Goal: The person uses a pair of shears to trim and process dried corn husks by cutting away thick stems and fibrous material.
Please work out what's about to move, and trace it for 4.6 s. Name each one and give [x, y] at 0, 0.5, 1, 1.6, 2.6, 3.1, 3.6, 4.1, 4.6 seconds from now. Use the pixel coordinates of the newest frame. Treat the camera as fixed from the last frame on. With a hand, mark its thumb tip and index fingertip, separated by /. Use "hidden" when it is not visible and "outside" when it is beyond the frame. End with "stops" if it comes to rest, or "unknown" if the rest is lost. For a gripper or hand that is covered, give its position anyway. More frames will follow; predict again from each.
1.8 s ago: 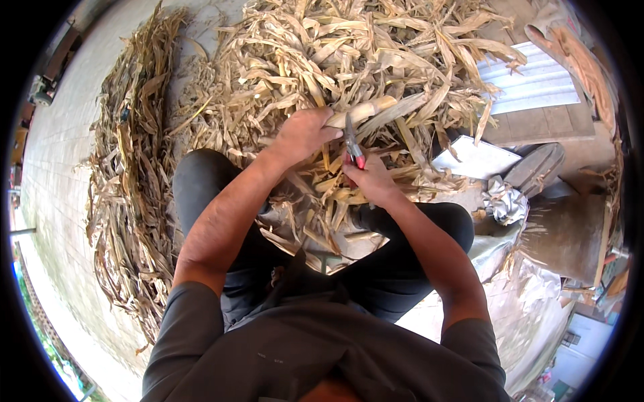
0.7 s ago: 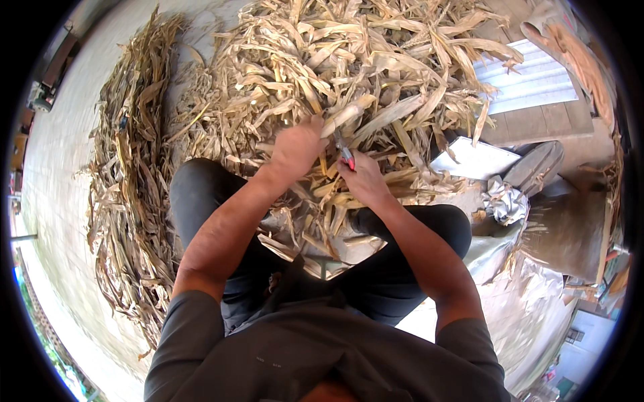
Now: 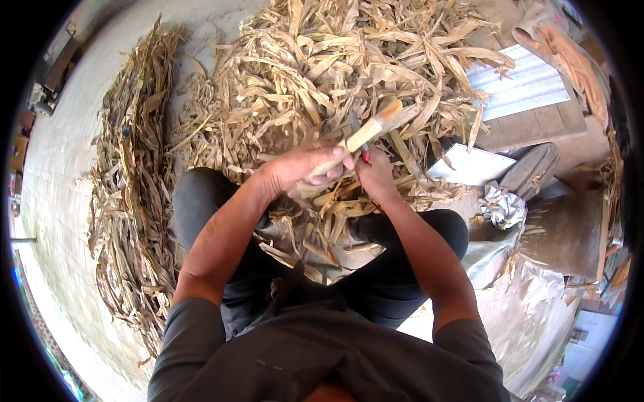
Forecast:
red-handled pruning shears: [363, 147] [370, 145] [380, 137] [369, 137] [373, 133] [387, 141] [365, 159] [362, 162] [362, 165]
short thick corn stalk piece: [350, 145] [325, 123] [347, 147] [348, 145] [333, 134] [335, 137] [330, 136] [330, 139] [334, 147]
left hand: [341, 148]/[349, 164] [332, 135]/[336, 136] [360, 165]/[359, 154] [358, 174]/[358, 158] [347, 151]/[349, 141] [338, 140]/[343, 143] [330, 134]/[334, 140] [331, 136]/[335, 145] [337, 145]/[339, 152]
right hand: [356, 159]/[352, 153] [358, 154]/[356, 146] [367, 132]/[362, 128] [356, 141]/[355, 146] [365, 141]/[352, 135] [368, 151]/[365, 148] [364, 172]/[368, 165] stops

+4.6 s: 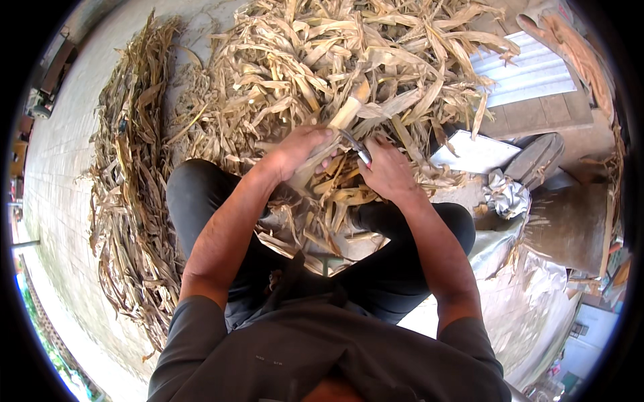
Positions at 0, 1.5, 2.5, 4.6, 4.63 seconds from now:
red-handled pruning shears: [361, 152] [354, 156] [380, 140] [458, 117] [456, 119]
left hand: [334, 131]/[337, 139] [327, 137]/[335, 146] [328, 131]/[329, 119] [175, 254]/[171, 257] [174, 253]/[171, 257]
right hand: [364, 161]/[370, 151] [349, 162]/[358, 151] [373, 121]/[372, 127] [453, 96]/[448, 100] [452, 96]/[448, 100]

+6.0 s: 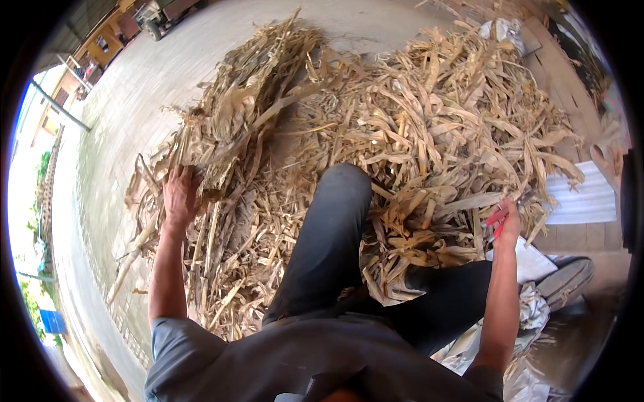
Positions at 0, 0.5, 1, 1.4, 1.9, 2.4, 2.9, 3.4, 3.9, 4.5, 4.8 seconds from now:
red-handled pruning shears: [505, 211] [505, 216] [502, 214] [506, 225] [498, 219] [490, 208] [492, 189] [495, 169] [499, 177] [506, 182] [506, 187]
long leafy dried corn stalk: [236, 126] [239, 198] [285, 173] [284, 176] [307, 161] [312, 114] [299, 112] [293, 131] [305, 200] [294, 188] [308, 178]
left hand: [200, 179]/[195, 174] [190, 239]/[187, 226] [272, 208]/[264, 197] [270, 208]/[258, 203] [285, 197]/[276, 198] [270, 182]/[269, 180] [220, 201]/[221, 203] [205, 225]/[207, 225] [214, 252]/[218, 249] [203, 244]/[198, 239] [205, 239]/[207, 231]
right hand: [509, 198]/[503, 200] [510, 202]/[503, 203] [508, 201]/[501, 203] [515, 209]/[507, 212] [506, 204]/[498, 208] [495, 194]/[488, 197] [485, 179]/[484, 180] [489, 156]/[487, 159] [496, 162]/[492, 166] [502, 168]/[499, 174] [501, 176]/[497, 178]

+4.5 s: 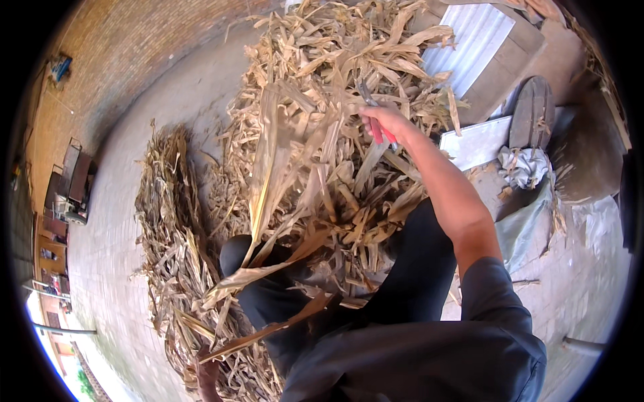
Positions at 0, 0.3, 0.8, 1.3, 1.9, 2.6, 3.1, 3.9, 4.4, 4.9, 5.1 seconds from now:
red-handled pruning shears: [375, 115] [372, 122] [361, 145] [371, 118] [342, 155] [348, 139] [349, 134] [358, 135] [386, 129] [367, 133] [348, 144]
long leafy dried corn stalk: [241, 268] [244, 253] [243, 253] [244, 252] [244, 251] [244, 250] [234, 245] [237, 240] [199, 234] [198, 193] [217, 163]
left hand: [216, 354]/[211, 353] [214, 350]/[212, 344] [215, 350]/[210, 343] [212, 346]/[210, 349] [212, 347]/[210, 349] [207, 350]/[207, 347] [198, 346]/[196, 340] [196, 339]/[196, 335] [187, 341]/[188, 341] [195, 311]/[197, 309] [207, 283]/[211, 281]
right hand: [360, 109]/[363, 115] [357, 119]/[358, 123] [347, 147]/[352, 151] [356, 114]/[353, 116] [327, 155]/[330, 161] [329, 139]/[332, 140] [334, 140]/[346, 145] [354, 141]/[359, 141] [375, 136]/[387, 138] [356, 126]/[355, 135] [337, 134]/[333, 145]

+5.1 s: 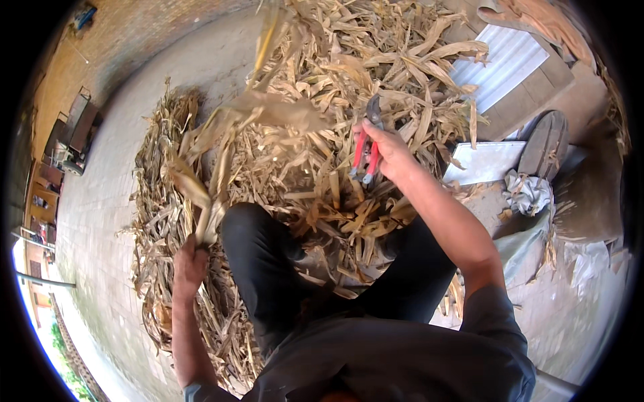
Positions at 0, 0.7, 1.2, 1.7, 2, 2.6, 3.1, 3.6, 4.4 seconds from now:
red-handled pruning shears: [371, 133] [320, 187] [317, 177] [317, 178] [324, 177] [427, 98] [410, 117] [401, 129] [397, 119]
long leafy dried corn stalk: [233, 126] [319, 137] [306, 122] [306, 132] [309, 135] [295, 150] [297, 160] [292, 170] [286, 169]
left hand: [200, 248]/[205, 247] [300, 211]/[289, 205] [300, 209]/[298, 208] [293, 207]/[289, 207] [286, 201]/[289, 208] [253, 222]/[254, 231] [253, 231]/[253, 239] [245, 231]/[241, 238] [238, 229]/[235, 237]
right hand: [363, 121]/[357, 130] [317, 169]/[310, 171] [310, 167]/[307, 173] [302, 192]/[301, 191] [308, 179]/[305, 179] [413, 97]/[411, 93] [395, 122]/[408, 136] [386, 134]/[406, 148] [384, 129]/[401, 139]

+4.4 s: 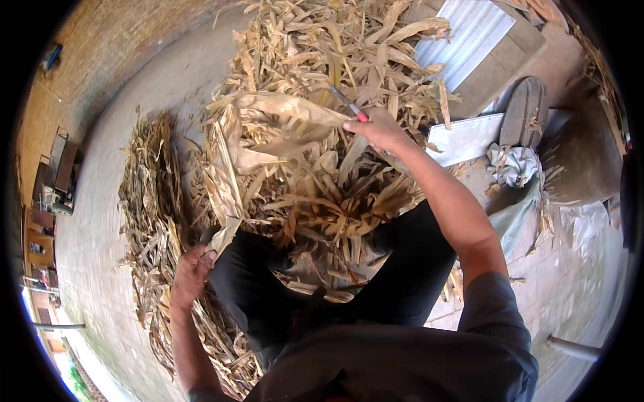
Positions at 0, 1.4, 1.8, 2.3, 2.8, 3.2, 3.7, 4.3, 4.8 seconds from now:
red-handled pruning shears: [358, 114] [314, 161] [317, 155] [309, 154] [318, 146] [320, 144] [316, 148] [303, 148] [278, 174]
long leafy dried corn stalk: [252, 186] [257, 181] [255, 181] [280, 178] [288, 175] [288, 177] [280, 177] [215, 155] [222, 157]
left hand: [215, 253]/[214, 261] [233, 233]/[232, 245] [228, 232]/[234, 241] [256, 223]/[257, 231] [253, 251]/[242, 223] [230, 296]/[216, 282] [223, 273]/[216, 260] [195, 239]/[193, 234] [196, 224]/[200, 234]
right hand: [346, 127]/[365, 135] [301, 172]/[313, 176] [305, 171]/[328, 173] [293, 150]/[292, 156] [301, 140]/[301, 141] [305, 137]/[305, 138] [300, 139]/[299, 141] [285, 152]/[286, 155] [270, 189]/[286, 184]

